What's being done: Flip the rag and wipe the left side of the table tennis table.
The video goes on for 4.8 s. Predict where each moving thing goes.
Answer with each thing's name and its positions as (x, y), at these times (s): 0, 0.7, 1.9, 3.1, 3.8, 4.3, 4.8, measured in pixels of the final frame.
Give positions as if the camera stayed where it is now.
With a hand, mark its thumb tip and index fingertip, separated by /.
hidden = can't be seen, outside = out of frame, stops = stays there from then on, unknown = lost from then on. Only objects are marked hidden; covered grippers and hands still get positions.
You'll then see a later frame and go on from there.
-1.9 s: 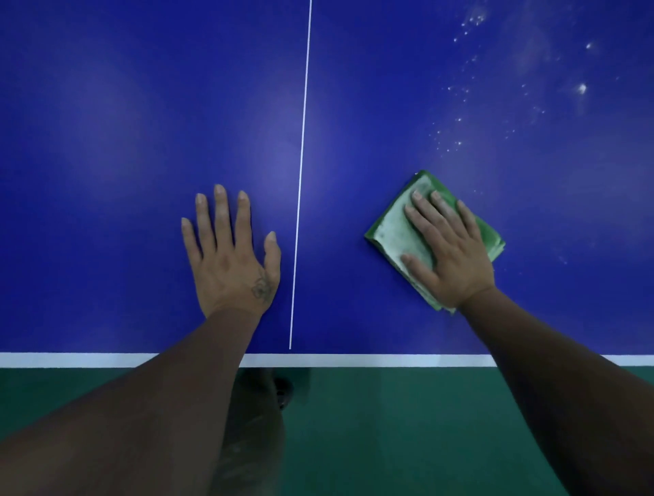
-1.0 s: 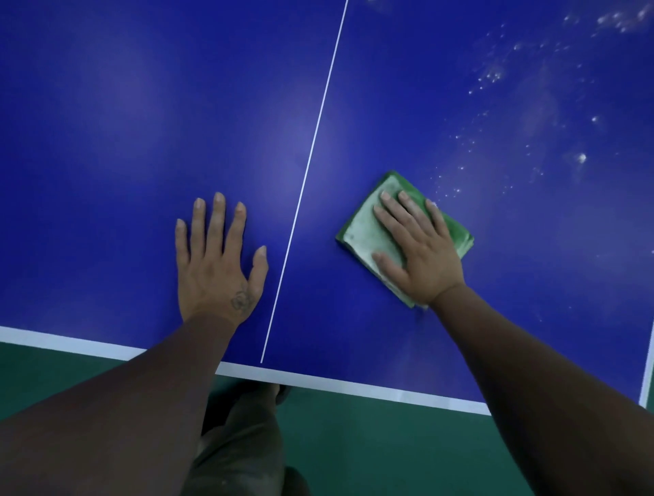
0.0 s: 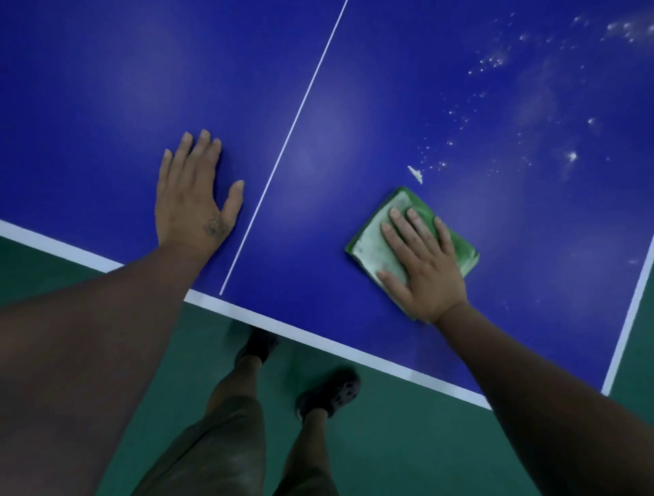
folded green rag: (412, 253) (436, 245) (511, 331) (588, 332) (608, 292) (609, 308) (626, 276)
left hand: (234, 177)/(207, 138) (311, 233)/(272, 206) (379, 261)/(338, 239) (383, 261)/(346, 239) (384, 261)/(349, 241) (399, 291)/(361, 280) (500, 373)/(472, 368)
right hand: (383, 264)/(392, 220) (410, 254)/(410, 214) (485, 346)/(483, 306) (558, 341)/(564, 302) (585, 309)/(575, 274) (594, 334)/(579, 304) (614, 303)/(595, 276)

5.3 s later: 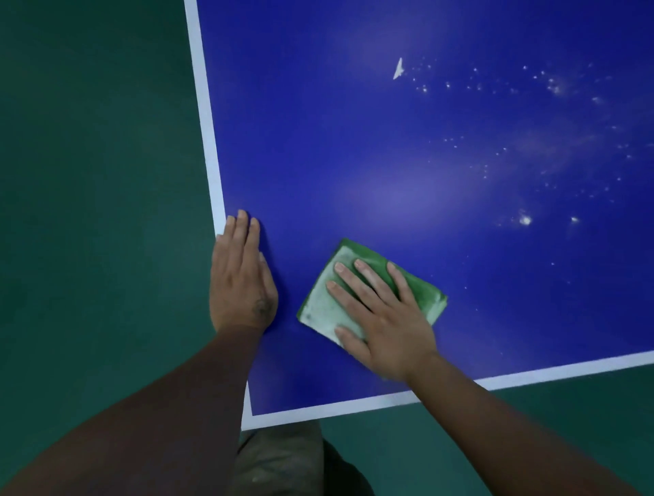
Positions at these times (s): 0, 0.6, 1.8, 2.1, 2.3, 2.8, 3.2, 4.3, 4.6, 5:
folded green rag: (371, 306) (373, 161) (327, 135) (417, 81) (374, 117) (442, 126) (416, 224) (474, 154) (421, 264) (500, 189)
left hand: (252, 254)/(245, 220) (265, 253)/(247, 220) (261, 255)/(247, 223) (261, 255)/(248, 222) (261, 255)/(246, 222) (260, 251)/(247, 219) (306, 240)/(271, 224) (317, 240)/(286, 220) stops
right hand: (341, 320)/(337, 277) (341, 160)/(359, 120) (295, 138)/(311, 94) (390, 67)/(420, 33) (346, 100)/(384, 69) (413, 112)/(446, 82) (383, 228)/(400, 183) (443, 149)/(468, 112) (390, 278)/(396, 233) (464, 183)/(492, 144)

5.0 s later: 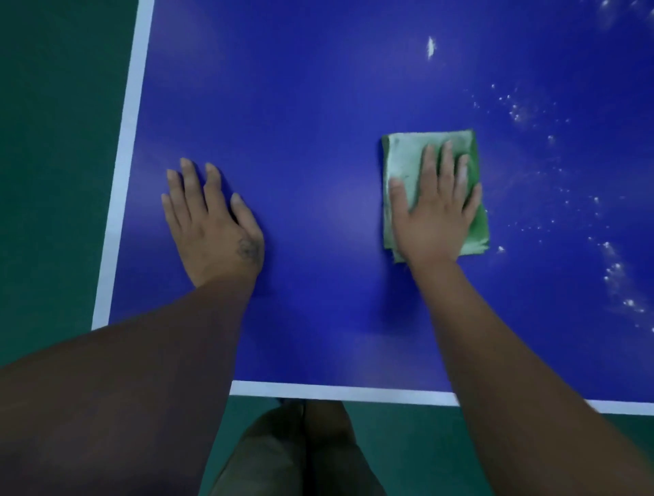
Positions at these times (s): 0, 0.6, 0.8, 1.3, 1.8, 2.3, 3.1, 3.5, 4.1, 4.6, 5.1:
folded green rag: (434, 195) (436, 268) (444, 240) (460, 321) (485, 313) (489, 168) (423, 91) (461, 54) (377, 56) (493, 36) (497, 30)
left hand: (229, 196)/(198, 165) (231, 198)/(196, 164) (231, 198)/(194, 162) (247, 205)/(230, 173) (359, 145)/(326, 110) (351, 137)/(320, 107) (340, 138)/(321, 106) (341, 139)/(320, 106) (340, 141)/(320, 107) (339, 140)/(317, 109) (370, 105)/(337, 84)
right hand: (400, 179)/(438, 148) (400, 259)/(431, 221) (410, 225)/(447, 194) (423, 329)/(435, 282) (446, 322)/(466, 276) (456, 173)/(471, 131) (390, 90)/(404, 46) (430, 44)/(450, 9) (341, 54)/(351, 13) (463, 20)/outside (466, 27)/outside

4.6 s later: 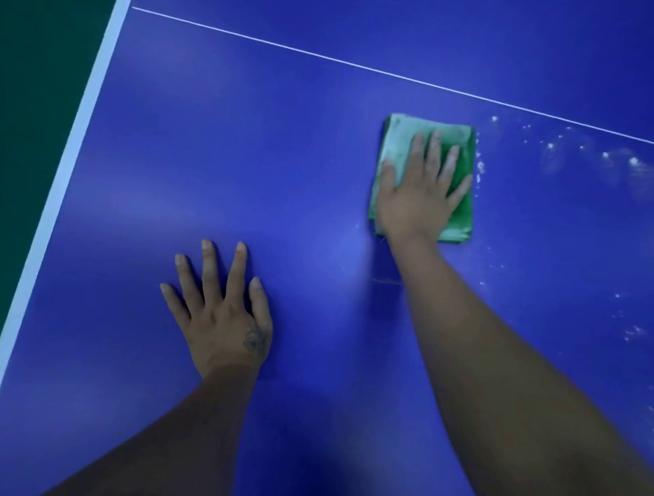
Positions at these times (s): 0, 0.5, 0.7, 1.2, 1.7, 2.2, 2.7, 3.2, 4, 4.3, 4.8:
folded green rag: (424, 179) (429, 173) (482, 136) (393, 224) (427, 218) (467, 269) (438, 176) (414, 309) (426, 409) (510, 356) (476, 494)
left hand: (249, 281)/(231, 247) (286, 246)/(255, 223) (286, 248)/(252, 224) (280, 249)/(254, 223) (284, 250)/(258, 226) (274, 296)/(260, 260) (276, 298)/(262, 261) (288, 320)/(266, 285) (334, 383)/(314, 347) stops
right hand: (392, 164)/(427, 138) (395, 170)/(426, 135) (455, 122)/(492, 99) (357, 226)/(388, 189) (395, 205)/(440, 180) (439, 264)/(475, 236) (405, 177)/(432, 143) (377, 316)/(400, 271) (386, 420)/(411, 370) (477, 355)/(510, 311) (443, 493)/(461, 442)

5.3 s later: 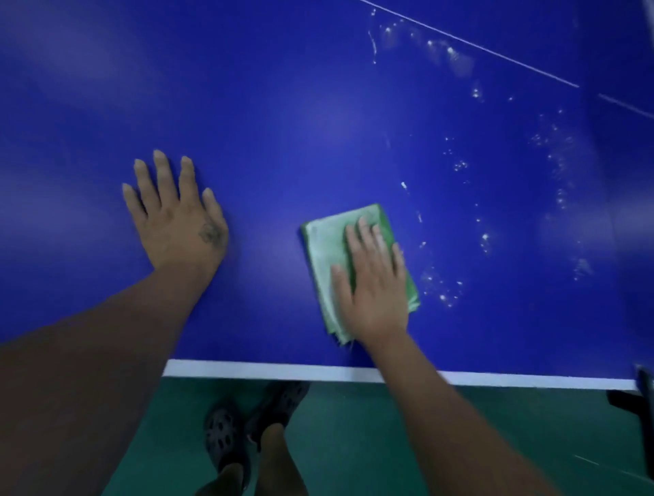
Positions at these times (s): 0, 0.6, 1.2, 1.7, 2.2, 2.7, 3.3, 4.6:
folded green rag: (359, 271) (388, 223) (431, 263) (426, 282) (405, 195) (403, 215) (365, 106) (410, 53)
left hand: (207, 190)/(177, 157) (288, 242)/(262, 206) (292, 241)/(264, 208) (292, 238)/(265, 206) (293, 231)/(265, 206) (314, 135)/(286, 107) (311, 135)/(286, 107) (305, 144)/(280, 117)
right hand: (341, 263)/(355, 226) (371, 221)/(372, 186) (417, 273)/(409, 236) (410, 285)/(409, 246) (389, 198)/(385, 162) (383, 218)/(388, 181) (351, 102)/(363, 70) (404, 36)/(428, 28)

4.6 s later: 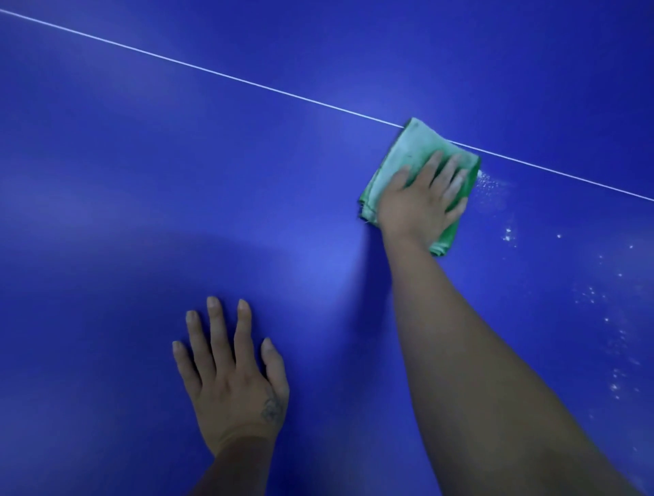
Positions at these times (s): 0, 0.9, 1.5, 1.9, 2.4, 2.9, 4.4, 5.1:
folded green rag: (420, 187) (377, 256) (440, 283) (407, 378) (411, 410) (474, 415) (516, 495) (486, 442)
left hand: (259, 343)/(231, 307) (257, 344)/(231, 308) (258, 344)/(230, 307) (260, 343)/(231, 306) (264, 349)/(237, 313) (327, 456)/(291, 424) (329, 456)/(292, 422) (350, 415)/(309, 380)
right hand: (412, 171)/(448, 155) (362, 244)/(397, 216) (424, 273)/(455, 245) (385, 379)/(395, 333) (389, 409)/(403, 364) (453, 415)/(446, 374) outside/(481, 462) (467, 439)/(465, 399)

